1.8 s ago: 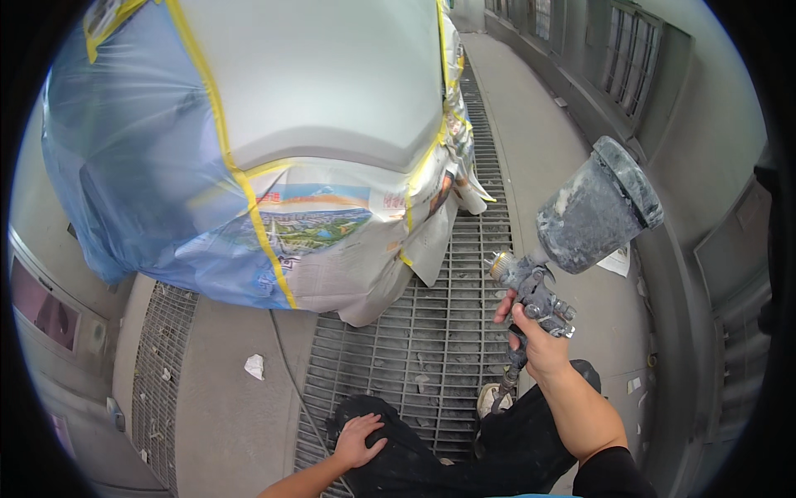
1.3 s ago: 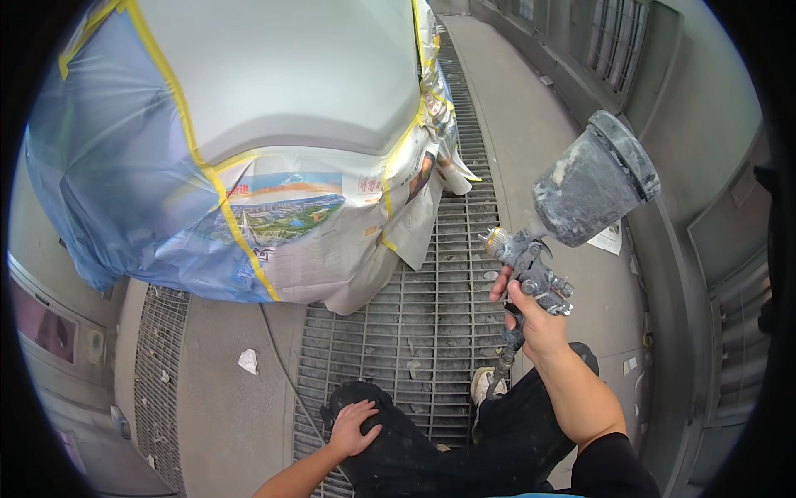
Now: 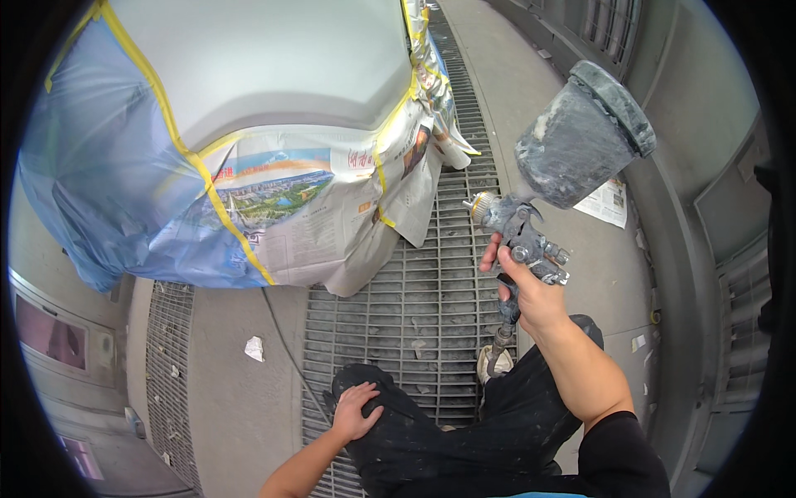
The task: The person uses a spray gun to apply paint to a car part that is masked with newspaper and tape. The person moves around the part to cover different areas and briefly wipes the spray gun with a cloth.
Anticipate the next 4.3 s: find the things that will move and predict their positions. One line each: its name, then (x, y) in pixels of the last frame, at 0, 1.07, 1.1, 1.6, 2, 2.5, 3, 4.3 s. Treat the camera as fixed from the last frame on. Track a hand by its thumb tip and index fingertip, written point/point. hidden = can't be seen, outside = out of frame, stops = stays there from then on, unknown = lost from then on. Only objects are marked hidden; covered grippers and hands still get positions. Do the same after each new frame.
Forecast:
paint spray gun with grey cup: (547, 193) (538, 181) (538, 182) (536, 183) (534, 184) (535, 183) (531, 181) (516, 231)
right hand: (500, 247)/(492, 239) (497, 240)/(490, 233) (497, 239)/(490, 233) (496, 237)/(489, 232) (493, 239)/(487, 234) (494, 240)/(488, 236) (490, 239)/(483, 233) (483, 241)/(488, 232)

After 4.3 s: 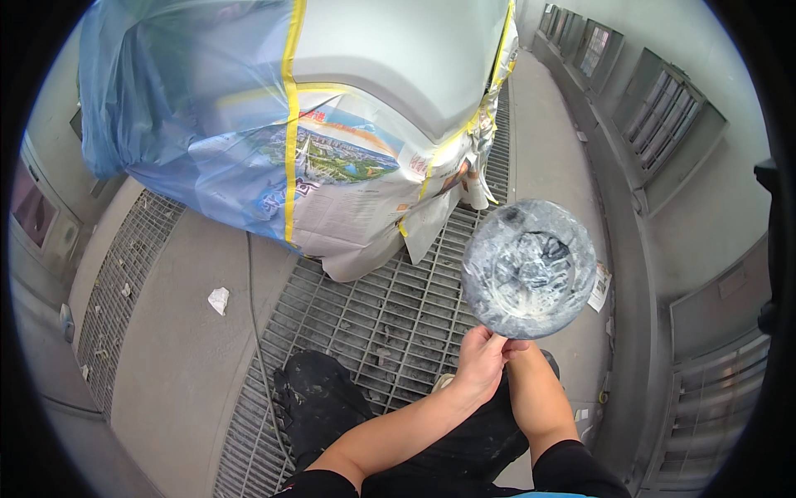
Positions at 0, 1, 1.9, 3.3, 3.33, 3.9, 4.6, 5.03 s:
paint spray gun with grey cup: (527, 271) (554, 264) (541, 228) (543, 320) (553, 333) (634, 189) (521, 200) (496, 179)
grey air hose: (259, 349) (259, 349) (259, 349) (261, 349) (260, 348) (421, 293) (382, 434) (357, 401)
left hand: (509, 319)/(520, 326) (513, 318)/(527, 322) (347, 399)/(338, 384) (530, 359)/(530, 339) (532, 362)/(532, 345) (416, 301)/(416, 307) (363, 415)/(336, 415) (339, 394)/(318, 395)
right hand: (496, 272)/(502, 266) (490, 278)/(493, 275) (490, 261)/(489, 256) (523, 307)/(530, 298) (527, 309)/(534, 300) (545, 194)/(548, 176) (475, 238)/(469, 233) (455, 202)/(452, 201)

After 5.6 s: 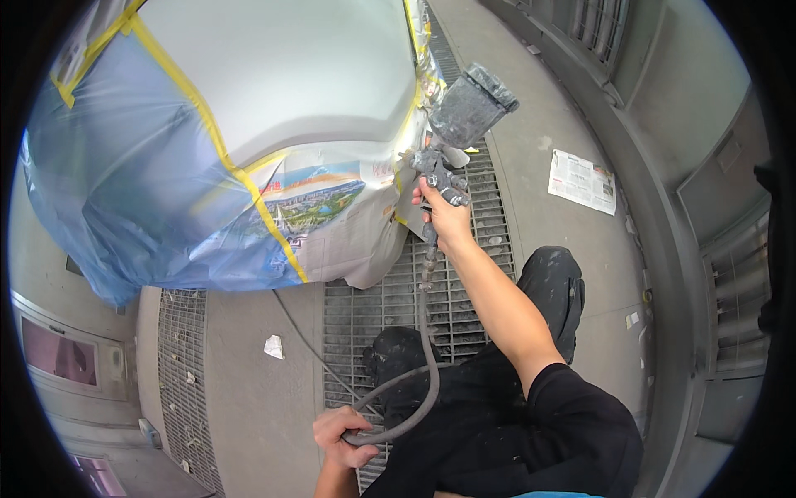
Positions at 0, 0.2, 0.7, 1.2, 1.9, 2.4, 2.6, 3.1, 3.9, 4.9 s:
paint spray gun with grey cup: (455, 139) (440, 143) (319, 140) (484, 114) (352, 119) (456, 37) (492, 53) (445, 34) outside outside
grey air hose: (396, 431) (393, 454) (396, 460) (442, 411) (428, 470) (461, 425) (476, 399) (460, 429) (475, 379) (459, 403)
left hand: (380, 449)/(366, 423) (364, 472)/(360, 443) (368, 469)/(368, 442) (435, 416)/(416, 401) (410, 460)/(410, 433) (453, 419)/(438, 402) (468, 400)/(451, 387) (452, 421)/(436, 407) (464, 383)/(450, 373) (444, 396)/(438, 382)
right hand: (422, 180)/(419, 182) (405, 196)/(405, 196) (317, 209)/(317, 206) (463, 157)/(462, 158) (327, 153)/(341, 160) (446, 77)/(446, 83) (481, 94)/(482, 101) (427, 56)/(434, 63) (462, 3)/(464, 11) outside

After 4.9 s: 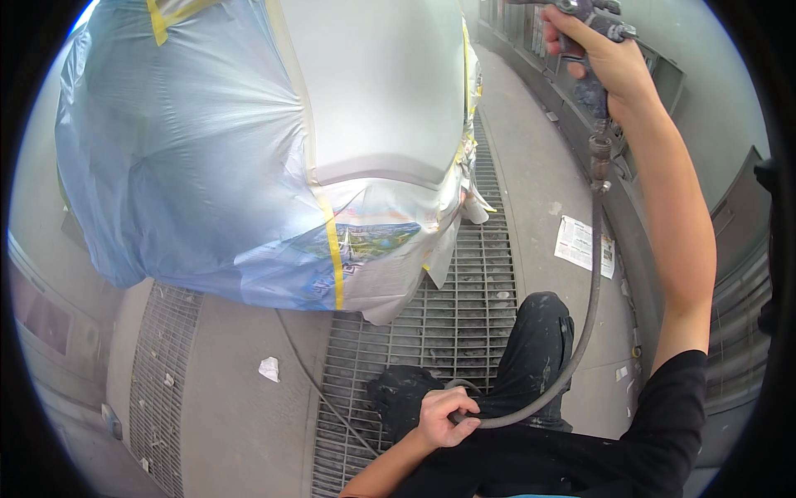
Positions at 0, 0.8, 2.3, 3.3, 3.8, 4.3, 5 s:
paint spray gun with grey cup: (591, 22) (576, 33) (555, 57) (520, 88) (523, 128) (527, 125) (504, 158)
grey air hose: (504, 421) (520, 401) (571, 284) (546, 267) (552, 310) (549, 292) (541, 300)
left hand: (481, 419)/(472, 409) (497, 411)/(490, 398) (562, 298)/(547, 300) (542, 280)/(529, 287) (545, 320)/(532, 322) (547, 299)/(533, 301) (540, 305)/(528, 305)
right hand: (549, 11)/(553, 19) outside (535, 22)/(536, 27) (507, 62)/(507, 67) (524, 136)/(517, 138) (513, 120)/(512, 124) (503, 164)/(496, 166)

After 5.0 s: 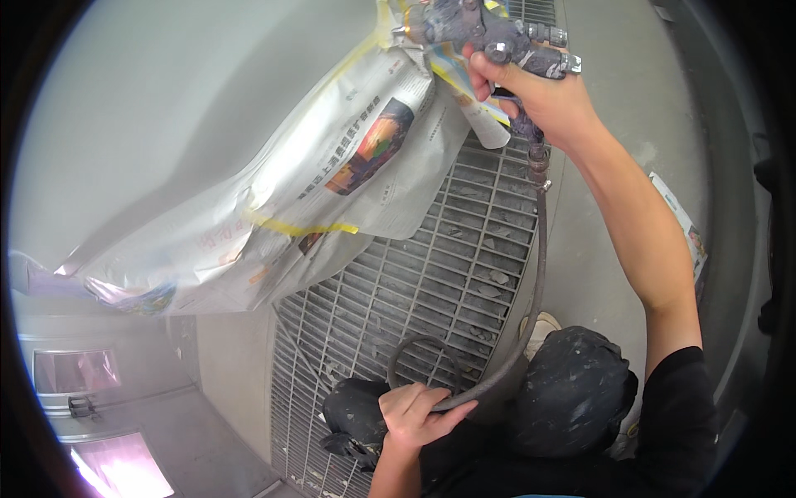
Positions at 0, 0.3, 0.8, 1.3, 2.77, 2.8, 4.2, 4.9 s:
paint spray gun with grey cup: (485, 37) (537, 25) (463, 70) outside hidden hidden hidden hidden
grey air hose: (479, 390) (486, 375) (457, 400) (544, 277) outside outside (549, 391) (521, 439)
left hand: (473, 396)/(444, 392) (476, 385)/(449, 382) (449, 407)/(422, 406) (519, 287)/(496, 285) unknown
right hand: (473, 56)/(464, 58) (512, 25)/(503, 30) (446, 112)/(442, 114) (504, 86)/(484, 71) unknown

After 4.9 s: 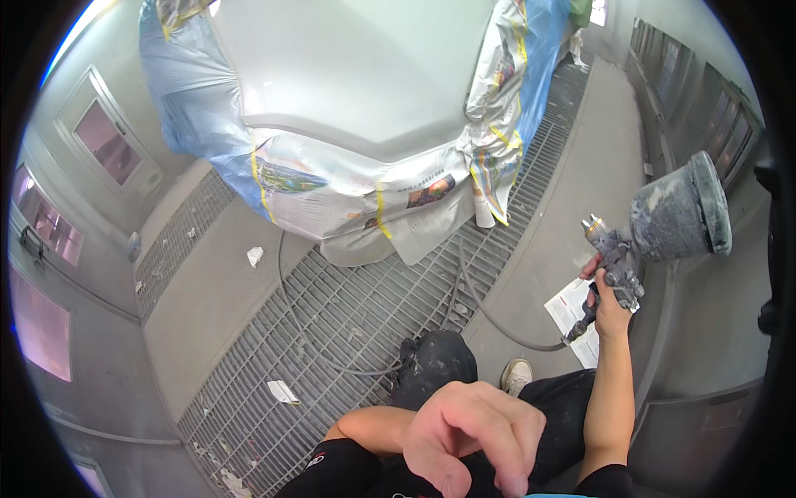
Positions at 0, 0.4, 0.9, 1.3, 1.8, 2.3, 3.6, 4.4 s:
left hand: outside/(509, 496) (468, 471)/(471, 461) (476, 488)/(480, 473) outside (412, 482)/(497, 477) (388, 407)/(388, 397) (399, 429)/(396, 422) (364, 472)/(370, 461)
right hand: (600, 267)/(594, 259) (605, 271)/(601, 260) (599, 269)/(595, 258) (600, 271)/(594, 261) (607, 277)/(599, 266) (599, 284)/(591, 275) (586, 276)/(582, 265) (600, 275)/(599, 265)

